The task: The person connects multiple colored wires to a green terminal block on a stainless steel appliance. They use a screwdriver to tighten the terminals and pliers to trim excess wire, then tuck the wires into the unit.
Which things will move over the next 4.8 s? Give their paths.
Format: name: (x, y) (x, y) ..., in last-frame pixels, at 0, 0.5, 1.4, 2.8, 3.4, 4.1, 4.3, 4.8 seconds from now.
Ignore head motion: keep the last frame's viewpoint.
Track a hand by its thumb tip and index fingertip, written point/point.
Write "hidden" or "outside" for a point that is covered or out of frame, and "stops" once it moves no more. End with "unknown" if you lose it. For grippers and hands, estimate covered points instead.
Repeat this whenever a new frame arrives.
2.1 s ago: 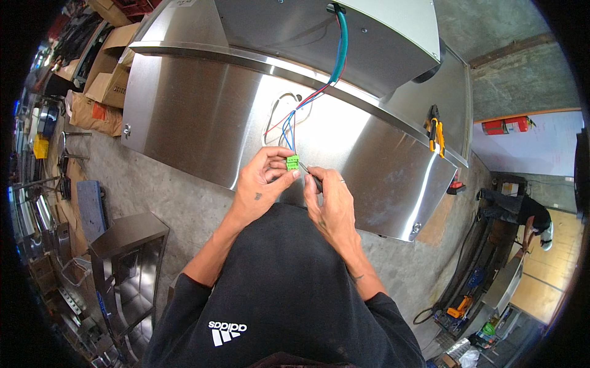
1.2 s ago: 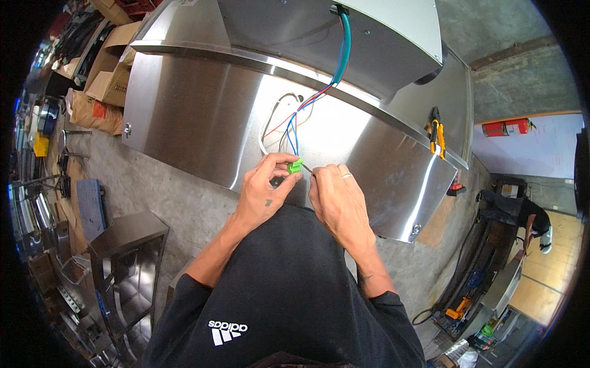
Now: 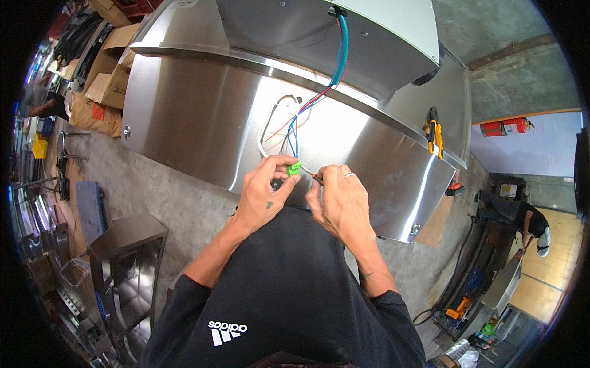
green terminal block: (294, 169) (295, 170) (291, 175) (292, 171) (298, 176) (311, 169) (312, 174) (308, 170)
small black and orange screwdriver: (313, 176) (312, 173) (308, 180) (309, 144) (320, 154) (325, 162) (325, 167) (324, 169)
red wire: (279, 130) (279, 130) (279, 130) (279, 130) (279, 130) (279, 130) (279, 130) (303, 127)
left hand: (296, 177)/(292, 159) (297, 178)/(294, 161) (295, 182)/(291, 166) (295, 181)/(290, 163) (300, 185)/(295, 165) (291, 167)/(287, 153) (288, 140)/(284, 127) (292, 138)/(292, 140)
right hand: (315, 179)/(324, 180) (313, 180)/(324, 177) (311, 187)/(320, 186) (303, 151)/(297, 155) (309, 160)/(302, 164) (315, 168)/(307, 169) (319, 171)/(310, 173) (310, 173)/(309, 172)

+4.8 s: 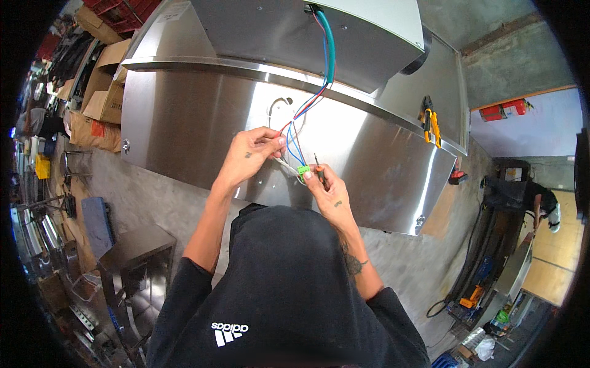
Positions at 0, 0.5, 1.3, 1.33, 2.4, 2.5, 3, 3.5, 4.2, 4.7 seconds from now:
green terminal block: (303, 170) (297, 170) (290, 174) (290, 174) (293, 177) (293, 177) (291, 174) (294, 176) (295, 176) (290, 173)
small black and orange screwdriver: (319, 168) (313, 168) stops
red wire: (283, 129) (273, 134) (264, 142) (264, 142) (272, 142) (271, 143) (269, 143) (269, 143) (271, 141) (269, 137)
left hand: (284, 140)/(285, 142) (273, 153)/(277, 147) (274, 160)/(275, 153) (274, 160)/(275, 153) (285, 164)/(284, 154) (285, 164)/(284, 153) (282, 162)/(281, 154) (285, 162)/(283, 155) (287, 160)/(284, 154) (283, 157)/(280, 152)
right hand: (305, 174)/(305, 173) (299, 174)/(300, 172) (292, 178)/(294, 177) (292, 178)/(294, 177) (296, 178)/(292, 180) (296, 178)/(291, 181) (293, 178)/(294, 178) (296, 177)/(291, 179) (299, 175)/(292, 178) (293, 176)/(292, 176)

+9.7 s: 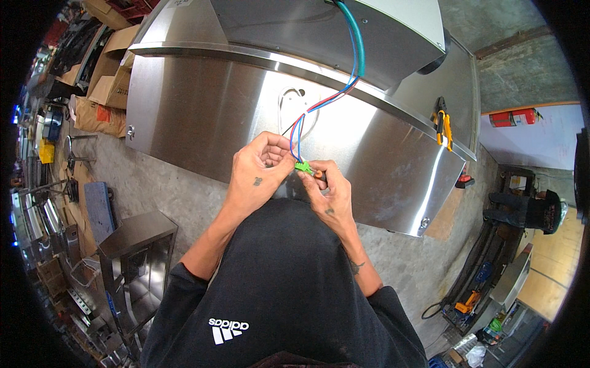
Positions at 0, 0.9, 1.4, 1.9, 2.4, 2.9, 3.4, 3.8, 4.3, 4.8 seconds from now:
red wire: (291, 136) (294, 137) (296, 138) (303, 144) (300, 142) (294, 134) (297, 140) (300, 143) stops
left hand: (293, 156)/(290, 147) (294, 160)/(297, 155) (296, 159)/(297, 154) (296, 165)/(299, 157) (294, 163)/(295, 156) (284, 153)/(291, 153) (295, 160)/(301, 155) (297, 163)/(302, 158) stops

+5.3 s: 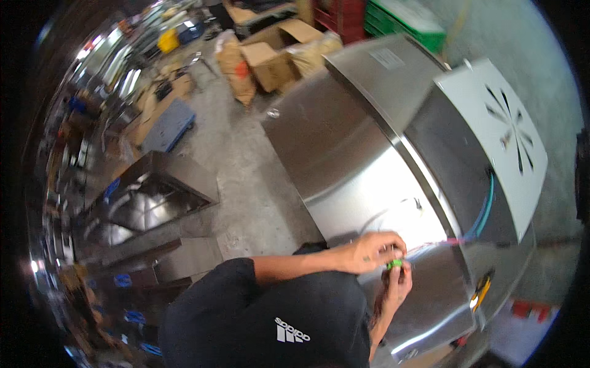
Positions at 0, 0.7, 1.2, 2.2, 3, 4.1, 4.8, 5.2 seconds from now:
green terminal block: (395, 264) (398, 268) (406, 268) (402, 269) (393, 254) (409, 257) (406, 257) (403, 261)
small black and orange screwdriver: (402, 274) (407, 273) (414, 275) (416, 272) (396, 276) (411, 271) (407, 268) (408, 279)
red wire: (417, 249) (408, 248) (417, 260) (417, 253) (403, 236) (423, 248) (421, 250) (418, 254)
left hand: (399, 254)/(402, 252) (395, 265)/(397, 260) (403, 269)/(404, 263) (403, 264)/(403, 258) (386, 258)/(392, 246) (402, 261)/(408, 251) (399, 264)/(407, 253) (397, 267)/(404, 256)
right hand: (396, 266)/(394, 263) (397, 268)/(394, 264) (405, 270)/(401, 267) (407, 268)/(403, 268) (391, 280)/(399, 275) (408, 279)/(417, 272) (401, 280)/(409, 274) (405, 279)/(414, 274)

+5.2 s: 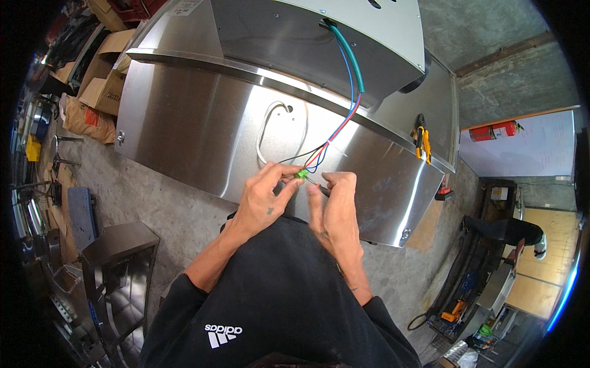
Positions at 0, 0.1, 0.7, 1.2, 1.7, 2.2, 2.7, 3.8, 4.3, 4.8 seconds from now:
green terminal block: (302, 174) (303, 175) (302, 170) (307, 175) (307, 174) (309, 174) (310, 176) (310, 172) (312, 174) (317, 180)
small black and orange screwdriver: (319, 187) (316, 186) (321, 186) (322, 175) (324, 174) (324, 174) (322, 172) (327, 176) (326, 174) hidden
red wire: (312, 157) (312, 158) (310, 152) (305, 152) (303, 146) (306, 147) (311, 146) (301, 149) (307, 146) (322, 157)
left hand: (300, 183)/(299, 169) (300, 184)/(299, 170) (301, 179)/(299, 164) (300, 173)/(301, 162) (300, 164)/(302, 160) (302, 165)/(305, 159) (303, 165)/(308, 159) (300, 166)/(302, 162) (305, 165)/(308, 160) (310, 177)/(313, 169)
right hand: (317, 188)/(322, 178) (315, 188)/(323, 178) (324, 193)/(326, 178) (310, 175)/(308, 174) (313, 173)/(311, 174) (313, 176)/(310, 175) (316, 176)/(308, 176) (314, 177)/(316, 171) (316, 175)/(310, 174) (324, 171)/(315, 172)

